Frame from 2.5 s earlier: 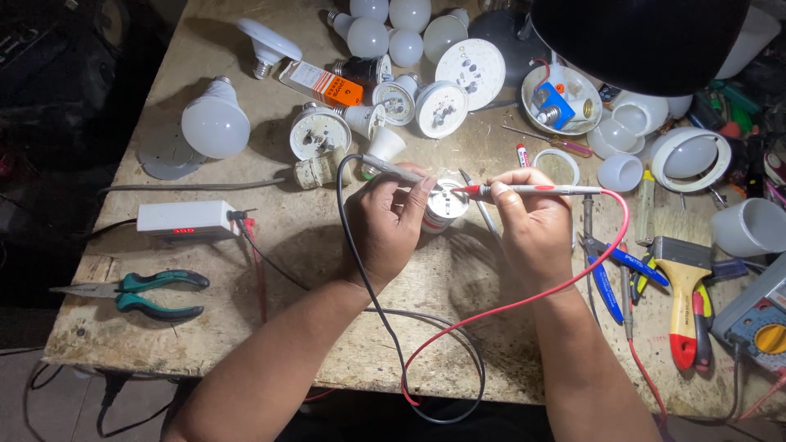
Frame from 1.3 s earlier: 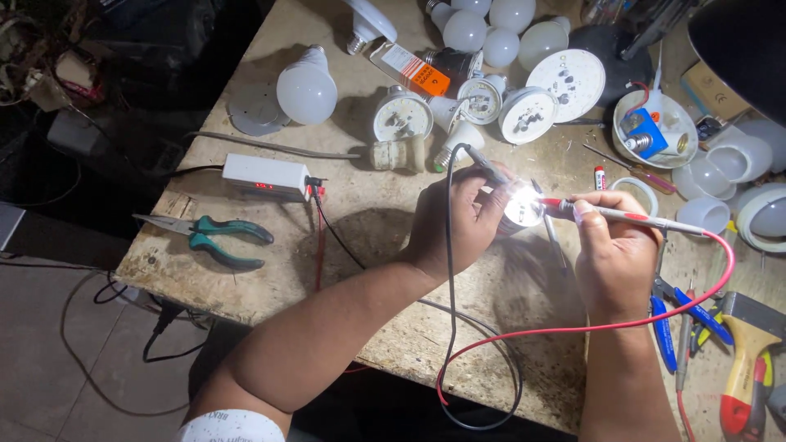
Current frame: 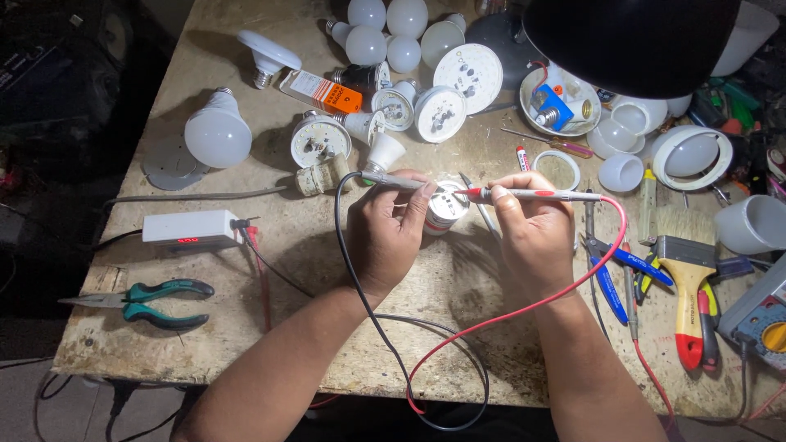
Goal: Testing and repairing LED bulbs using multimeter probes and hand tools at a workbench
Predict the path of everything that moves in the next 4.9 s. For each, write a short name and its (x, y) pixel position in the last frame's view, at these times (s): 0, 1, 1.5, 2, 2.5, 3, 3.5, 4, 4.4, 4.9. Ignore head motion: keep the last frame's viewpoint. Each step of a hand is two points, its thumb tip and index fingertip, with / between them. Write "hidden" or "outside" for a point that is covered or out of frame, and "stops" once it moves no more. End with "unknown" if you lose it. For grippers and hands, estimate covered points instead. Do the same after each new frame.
grey test probe with black lead: (395, 180) (408, 176) (417, 176) (418, 173) (403, 178) (401, 181) (399, 181) (400, 182) (401, 183) (402, 176)
right hand: (495, 190)/(490, 186) (505, 187)/(500, 188) (509, 182)/(506, 187) (512, 177)/(513, 184) (501, 186)/(497, 181) (498, 185)/(491, 182) (502, 189)/(497, 187) (501, 190)/(495, 187) (493, 190)/(487, 186) (500, 188)/(495, 188)

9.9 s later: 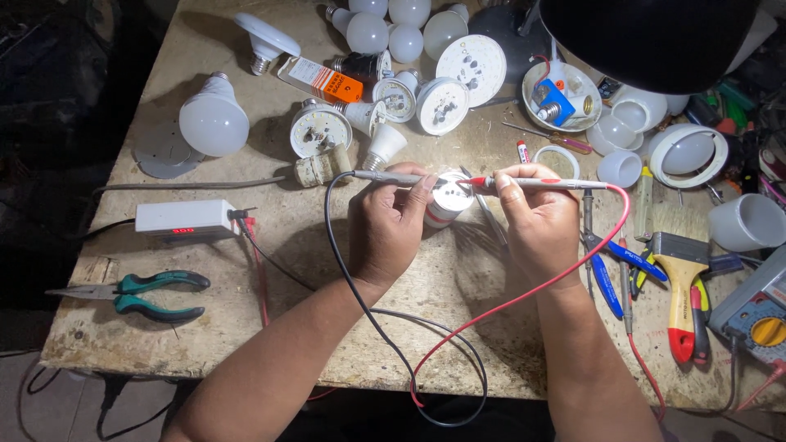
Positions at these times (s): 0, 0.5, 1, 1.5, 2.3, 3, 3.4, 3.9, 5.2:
grey and red test probe with red lead: (536, 183) (531, 183) (522, 192) (519, 196) (519, 196) (533, 177) (559, 183) (542, 196) (536, 198)
white marker with red cap: (523, 152) (523, 152) (523, 152) (523, 152) (514, 167) (510, 158) stops
right hand: (502, 178)/(497, 176) (500, 178)/(498, 176) (511, 192)/(499, 174) (585, 185)/(589, 174) (508, 205)/(509, 192) (541, 192)/(519, 170) (538, 159)/(524, 149) (504, 180)/(506, 178) (491, 191)/(493, 184)

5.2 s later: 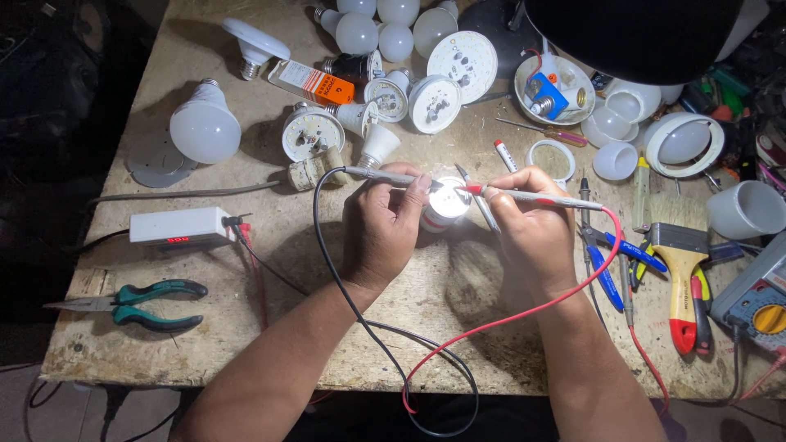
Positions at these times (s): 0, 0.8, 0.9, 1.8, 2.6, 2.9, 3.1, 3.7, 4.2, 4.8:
grey and red test probe with red lead: (532, 198) (552, 191) (545, 193) (533, 197) (535, 197) (541, 193) (541, 192) (540, 195) (550, 200) (548, 181)
grey test probe with black lead: (384, 176) (379, 174) (379, 173) (387, 178) (383, 178) (399, 174) (402, 171) (394, 175) (382, 175) (375, 174)
left hand: (428, 176)/(422, 178) (422, 173)/(419, 177) (422, 174)/(420, 178) (427, 178)/(420, 181) (429, 181)/(422, 182) (425, 182)/(425, 183) (427, 182)/(427, 178) (422, 181)/(424, 184) (412, 164)/(412, 155) (416, 170)/(414, 175)
right hand: (486, 192)/(488, 185) (508, 180)/(510, 176) (501, 183)/(504, 179) (493, 195)/(492, 185) (497, 195)/(497, 187) (504, 187)/(505, 186) (508, 186)/(510, 185) (500, 189)/(500, 188) (533, 188)/(523, 171) (513, 170)/(503, 151)

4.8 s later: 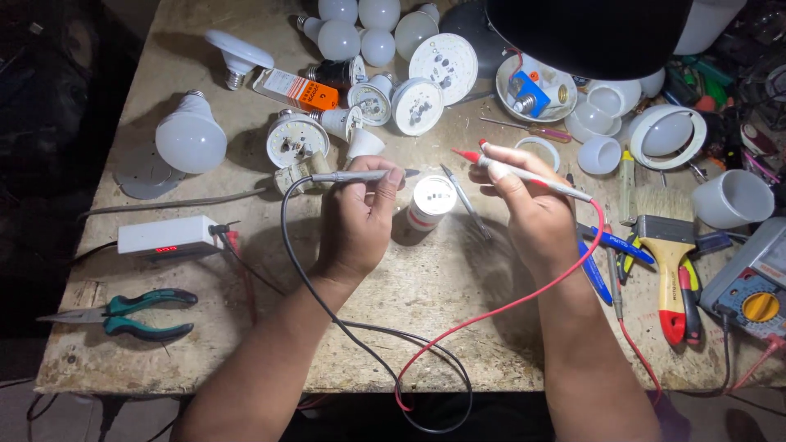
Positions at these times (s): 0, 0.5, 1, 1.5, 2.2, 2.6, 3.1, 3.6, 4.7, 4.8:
grey and red test probe with red lead: (526, 176) (515, 186) (514, 186) (515, 186) (518, 183) (516, 183) (517, 183) (553, 183) (523, 191) (523, 191)
right hand: (491, 167)/(482, 148) (479, 183)/(476, 177) (479, 186)/(474, 177) (476, 187)/(472, 178) (480, 181)/(479, 180) (477, 180)/(474, 178) (475, 180)/(473, 177) (524, 166)/(512, 157) (622, 205)/(623, 211) (585, 247)/(604, 257)

